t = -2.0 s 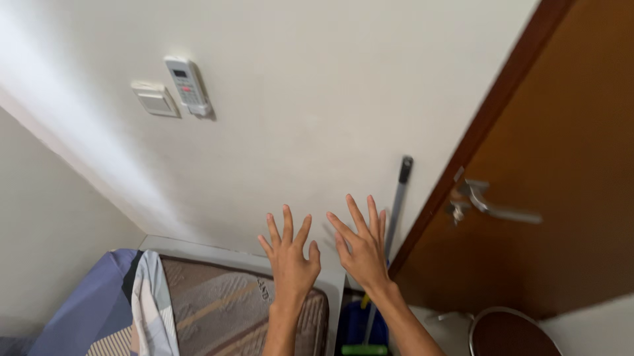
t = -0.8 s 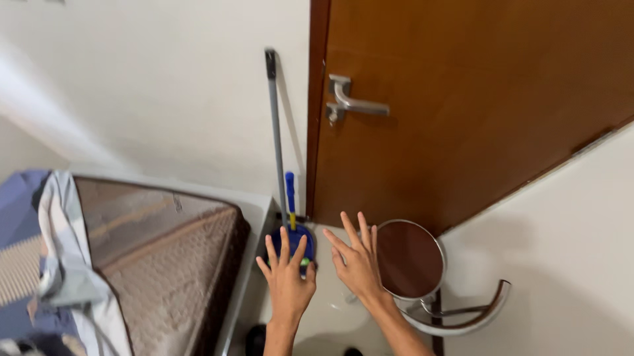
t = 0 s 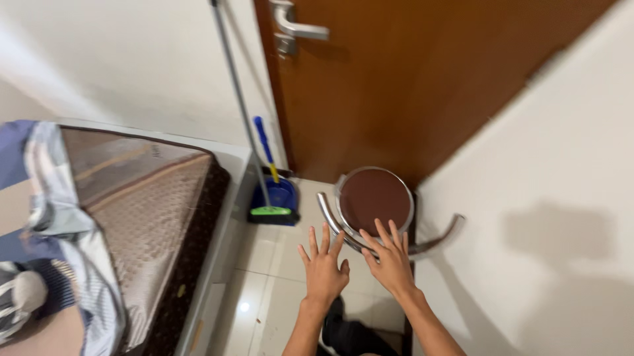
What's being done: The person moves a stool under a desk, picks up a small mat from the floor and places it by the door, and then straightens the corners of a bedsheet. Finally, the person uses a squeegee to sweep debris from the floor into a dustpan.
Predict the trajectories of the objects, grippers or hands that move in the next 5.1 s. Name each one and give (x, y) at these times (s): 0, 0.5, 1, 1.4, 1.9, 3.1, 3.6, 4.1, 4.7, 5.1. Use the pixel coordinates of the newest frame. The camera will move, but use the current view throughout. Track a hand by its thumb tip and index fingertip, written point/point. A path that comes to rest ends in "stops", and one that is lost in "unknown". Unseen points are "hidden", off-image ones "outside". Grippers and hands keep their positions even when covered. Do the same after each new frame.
chrome stool with round brown seat: (374, 205) (374, 205) (374, 205) (368, 210) (325, 249) outside outside outside outside outside
left hand: (346, 265)/(342, 233) (365, 273)/(369, 241) (350, 262)/(364, 239) (356, 259)/(357, 256) (326, 294)/(330, 283) outside outside outside outside outside
right hand: (363, 251)/(360, 232) (383, 273)/(379, 249) (380, 280)/(374, 247) (394, 270)/(375, 258) (377, 293)/(347, 286) outside outside outside outside outside

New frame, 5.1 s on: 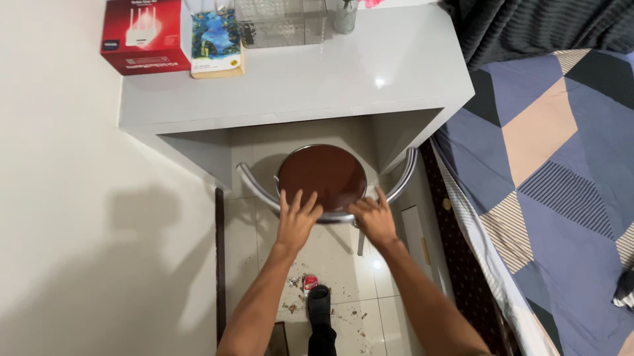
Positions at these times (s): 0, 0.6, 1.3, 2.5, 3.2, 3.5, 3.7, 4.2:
chrome stool with round brown seat: (321, 181) (326, 197) (333, 184) (343, 138) (341, 119) (339, 106) (334, 99) (330, 87)
left hand: (309, 215)/(317, 207) (307, 244)/(314, 243) (312, 229)/(314, 233) (345, 201)/(342, 185) (349, 168)/(349, 151) (344, 149)/(342, 131) (340, 140)/(338, 122) (335, 119)/(333, 103)
right hand: (357, 213)/(350, 209) (358, 249)/(341, 227) (357, 240)/(346, 228) (350, 197)/(350, 172) (354, 166)/(355, 142) (348, 148)/(350, 125) (343, 138)/(345, 117) (338, 116)/(340, 98)

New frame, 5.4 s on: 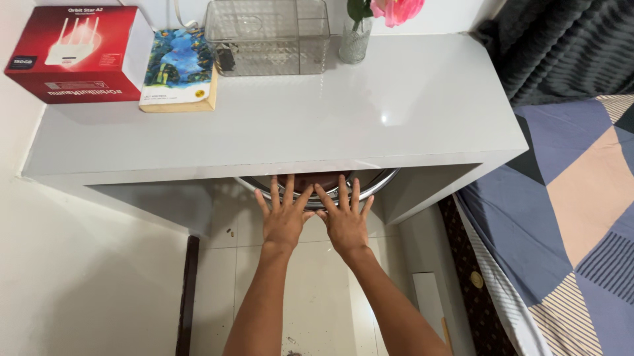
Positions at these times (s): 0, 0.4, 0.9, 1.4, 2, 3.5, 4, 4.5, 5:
chrome stool with round brown seat: (315, 184) (318, 196) (356, 257) stops
left hand: (314, 214)/(311, 186) (316, 226)/(312, 194) (327, 236)/(320, 203) (356, 336)/(342, 301) outside outside outside outside outside
right hand: (318, 212)/(317, 185) (318, 224)/(319, 196) (342, 243)/(342, 217) (371, 318)/(372, 288) outside outside outside outside outside

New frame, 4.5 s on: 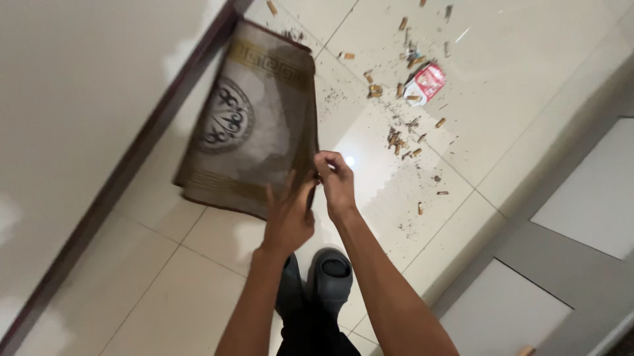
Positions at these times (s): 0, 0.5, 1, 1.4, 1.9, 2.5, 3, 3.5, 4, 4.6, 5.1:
small patterned floor mat: (256, 121) outside hidden hidden hidden hidden hidden hidden hidden hidden hidden
left hand: (306, 211)/(315, 177) (508, 40)/outside unknown
right hand: (317, 157)/(316, 156) outside unknown

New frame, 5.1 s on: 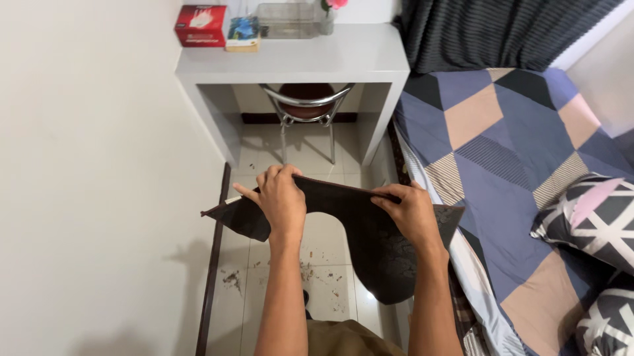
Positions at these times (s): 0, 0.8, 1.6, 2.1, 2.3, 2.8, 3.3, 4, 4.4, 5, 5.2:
small patterned floor mat: (352, 211) (364, 163) (343, 151) (300, 211) (316, 218) (342, 212) (339, 245) (340, 233) (342, 226) (352, 249) (354, 285)
left hand: (287, 187)/(299, 177) (337, 144)/(342, 138) (332, 151)/(348, 132) (327, 159)/(351, 148) (334, 168)/(342, 159) (345, 183)/(345, 180) (323, 202)/(321, 196) (315, 195)/(314, 190) (317, 186)/(316, 185) (347, 198)/(355, 198) (364, 232)/(372, 234)
right hand: (376, 201)/(375, 195) (403, 166)/(409, 161) (366, 163)/(376, 156) (346, 171)/(340, 150) (352, 171)/(347, 154) (380, 215)/(380, 202) (399, 227)/(404, 216) (404, 229)/(411, 223) (408, 238)/(415, 230) (384, 313)/(397, 311) outside

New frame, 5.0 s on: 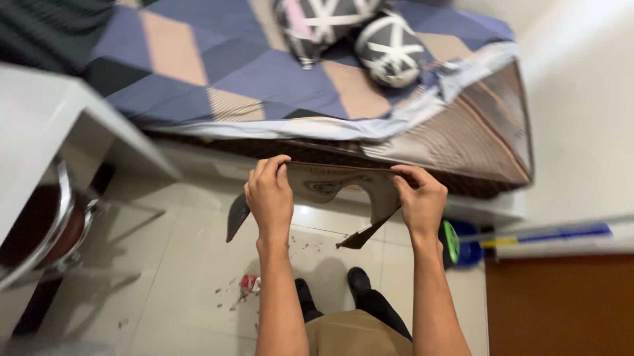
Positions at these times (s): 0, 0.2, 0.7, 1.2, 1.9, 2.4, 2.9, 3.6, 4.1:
small patterned floor mat: (332, 184) (359, 195) (455, 246) (535, 348) outside outside outside outside outside
left hand: (285, 167)/(287, 160) (326, 164)/(330, 158) (443, 212)/(447, 209) (550, 301)/(558, 302) outside (481, 342)/(481, 345) (467, 333)/(468, 337) (423, 352)/(438, 354) (414, 353)/(430, 348)
right hand: (394, 177)/(397, 166) (429, 201)/(437, 197) (545, 303)/(545, 291) outside outside outside outside outside outside/(429, 355)

